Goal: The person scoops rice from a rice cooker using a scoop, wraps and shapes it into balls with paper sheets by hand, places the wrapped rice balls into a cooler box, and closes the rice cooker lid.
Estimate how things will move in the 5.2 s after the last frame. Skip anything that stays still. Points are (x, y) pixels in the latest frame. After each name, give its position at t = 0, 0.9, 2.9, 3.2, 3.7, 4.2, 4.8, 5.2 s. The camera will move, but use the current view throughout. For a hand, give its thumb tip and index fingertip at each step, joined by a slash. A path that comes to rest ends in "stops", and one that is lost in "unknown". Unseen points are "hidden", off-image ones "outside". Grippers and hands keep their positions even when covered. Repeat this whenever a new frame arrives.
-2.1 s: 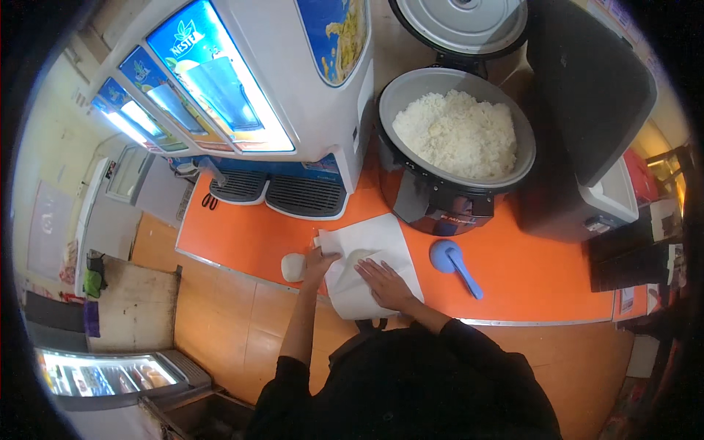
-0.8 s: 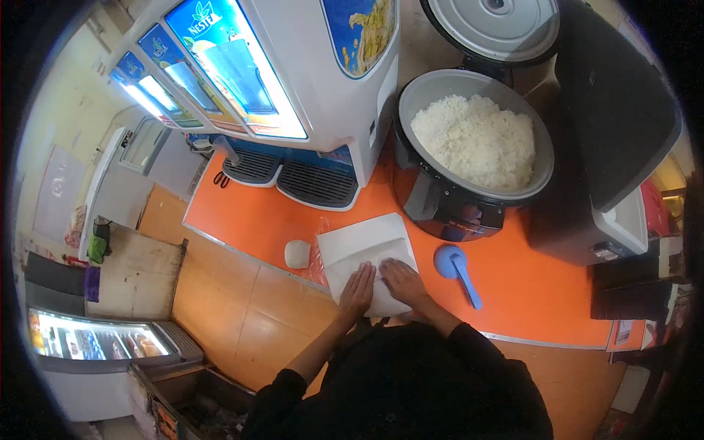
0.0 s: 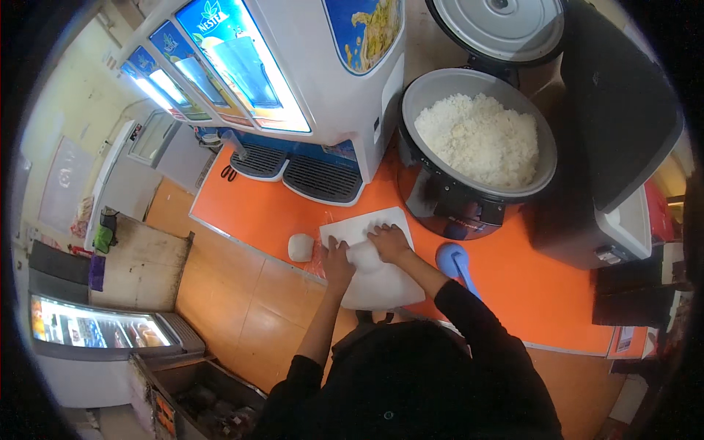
blue plastic rice scoop: (455, 265) (455, 265) (428, 123) (447, 157) (498, 164) (470, 143) (482, 179) (510, 164)
paper-wrapped rice ball: (364, 255) (360, 264) (319, 238) stops
left hand: (345, 259)/(346, 244) (361, 258)/(351, 251) (343, 278)/(335, 269) (326, 264)/(322, 263) (316, 260)/(318, 265) (317, 261)/(318, 266) (316, 260)/(317, 264) (327, 264)/(322, 267)
right hand: (381, 249)/(372, 236) (379, 268)/(371, 248) (445, 116)/(446, 112) (465, 156)/(458, 145) (510, 156)/(506, 144) (488, 148)/(489, 136) (498, 183)/(494, 168) (529, 170)/(521, 163)

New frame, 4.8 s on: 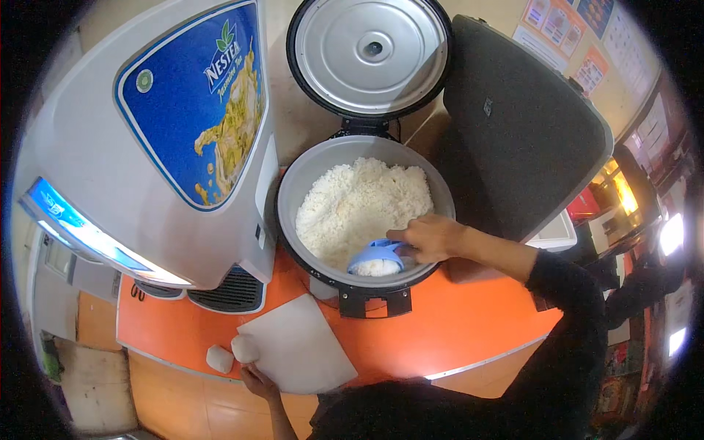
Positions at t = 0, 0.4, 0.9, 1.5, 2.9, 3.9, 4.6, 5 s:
blue plastic rice scoop: (382, 256) (408, 230) (323, 349) (296, 353) (384, 331) stops
left hand: (250, 365)/(251, 366) (260, 366)/(258, 369) (298, 366)/(275, 343) (304, 375)/(271, 338) (295, 377)/(293, 378) (259, 366)/(264, 375) (277, 379)/(282, 382) (269, 350)/(268, 340)
right hand: (399, 256)/(391, 239) (429, 232)/(419, 224) (333, 359)/(332, 359) (310, 359)/(294, 340) (321, 376)/(315, 358) (334, 337)/(337, 323) (310, 372)/(293, 355) (312, 371)/(292, 355)

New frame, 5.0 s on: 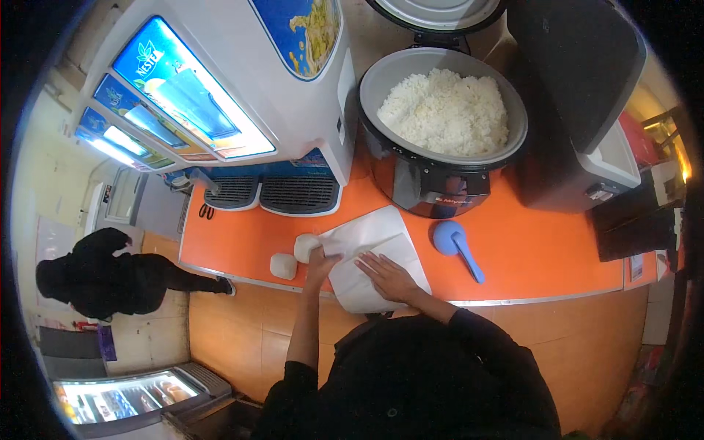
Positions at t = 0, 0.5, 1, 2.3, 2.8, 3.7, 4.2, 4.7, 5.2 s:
blue plastic rice scoop: (454, 244) (454, 244) (454, 244) (454, 244) (454, 244) (451, 245) (498, 83) (483, 111) (463, 152)
paper-wrapped rice ball: (365, 260) (364, 259) (373, 271) (364, 258) (357, 263) (314, 275) (310, 266) (310, 270) (299, 268)
left hand: (335, 260)/(336, 250) (356, 254)/(361, 243) (367, 286)/(371, 268) (357, 276)/(349, 265) (358, 256)/(347, 254) (324, 273)/(306, 268) (323, 265)/(296, 260) (309, 276)/(296, 280) (307, 285)/(299, 291)
right hand: (377, 281)/(359, 261) (376, 279)/(361, 263) (380, 281)/(370, 270) (380, 264)/(377, 247) (377, 268)/(360, 249) (452, 265)/(464, 251) (525, 96)/(522, 78) (498, 106)/(492, 96) (478, 144)/(475, 135)

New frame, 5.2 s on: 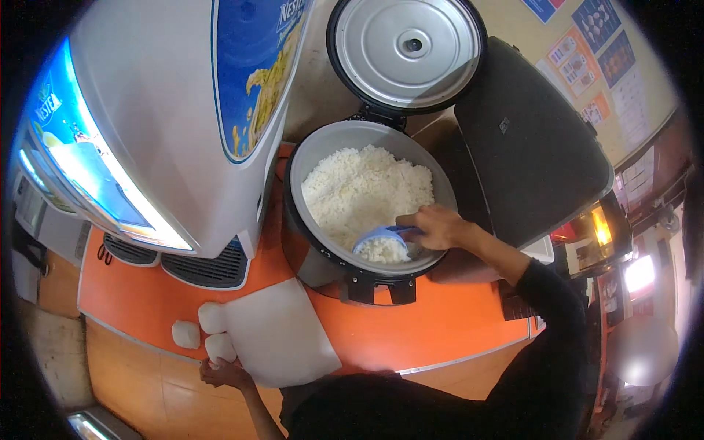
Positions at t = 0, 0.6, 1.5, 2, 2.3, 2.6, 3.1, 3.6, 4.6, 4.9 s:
blue plastic rice scoop: (387, 243) (370, 196) (384, 245) (413, 212) (332, 325) (299, 325) (272, 338) (274, 332) (369, 325) (369, 325)
left hand: (215, 355)/(206, 359) (251, 350)/(243, 348) (247, 351)/(233, 337) (266, 350)/(245, 330) (285, 355)/(257, 324) (289, 356)/(252, 322) (289, 357)/(246, 324) (289, 358)/(245, 324) (282, 373)/(280, 361) (248, 347)/(246, 342)
right hand: (406, 240)/(402, 228) (394, 202)/(392, 185) (403, 244)/(398, 231) (437, 227)/(425, 219) (342, 337)/(340, 338) (313, 337)/(315, 327) (273, 347)/(269, 321) (274, 332)/(279, 310) (320, 351)/(308, 339) (309, 320)/(309, 317)

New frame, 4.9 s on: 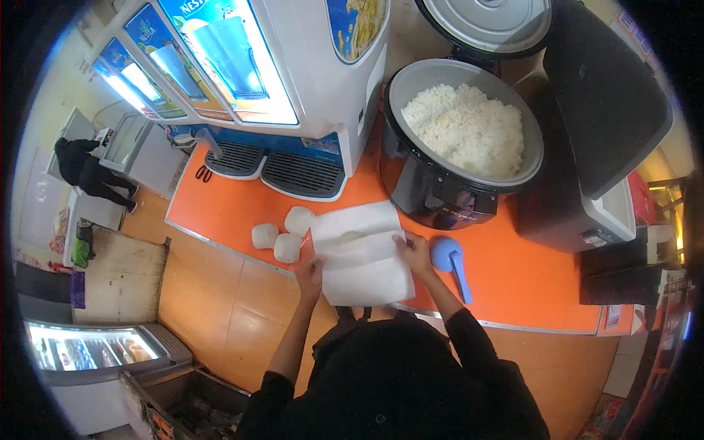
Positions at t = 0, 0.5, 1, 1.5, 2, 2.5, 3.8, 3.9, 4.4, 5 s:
blue plastic rice scoop: (451, 262) (451, 262) (451, 262) (451, 262) (451, 262) (451, 262) (451, 262) (451, 262) (451, 262) (390, 249)
paper-wrapped rice ball: (356, 250) (360, 258) (358, 258) (361, 254) (367, 262) (364, 260) (363, 257) (353, 256) (369, 263) (339, 259)
left hand: (330, 263)/(330, 258) (312, 275)/(318, 287) (331, 259)/(334, 253) (351, 246)/(358, 238) (364, 274)/(370, 257) (345, 273)/(347, 270) (349, 256)/(349, 248) (367, 255)/(352, 246) (366, 246)/(368, 241) (353, 260)/(335, 252)
right hand: (397, 247)/(397, 245) (398, 259)/(403, 243) (374, 283)/(362, 259) (372, 282)/(359, 261) (376, 282)/(369, 269) (386, 265)/(385, 258) (378, 271)/(378, 243) (375, 270)/(361, 247) (383, 272)/(377, 248) (399, 262)/(403, 241)

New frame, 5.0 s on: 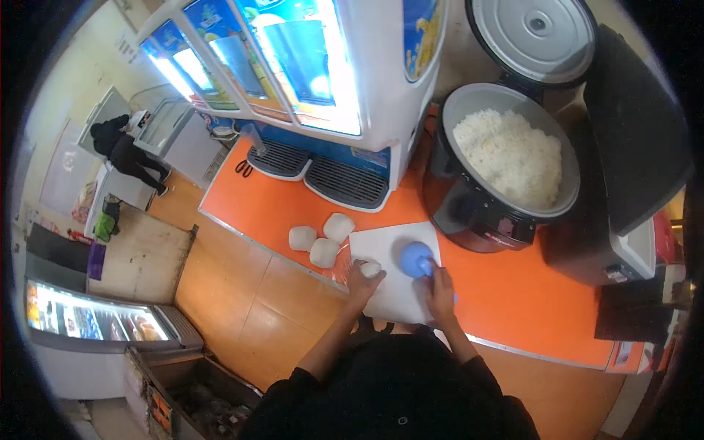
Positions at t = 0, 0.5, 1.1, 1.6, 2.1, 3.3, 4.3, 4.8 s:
paper-wrapped rice ball: (303, 239) (303, 239) (307, 235) (368, 258) (504, 302) (542, 302) (656, 218) hidden
paper-wrapped rice ball: (370, 269) (381, 282) (508, 310) (651, 197) (580, 158) (602, 196) (620, 171) (572, 153)
left hand: (383, 272)/(365, 262) (371, 278)/(369, 275) (299, 246)/(295, 225) (353, 242)/(360, 237) (486, 284)/(489, 282) (531, 296)/(522, 288) (647, 222)/(636, 206) (530, 292)/(528, 292)
right hand: (428, 278)/(435, 258) (368, 297)/(372, 274) (502, 312)/(503, 281) (647, 202)/(647, 185) (580, 158)/(573, 149) (609, 194)/(602, 185) (621, 183)/(615, 159) (572, 145)/(562, 145)

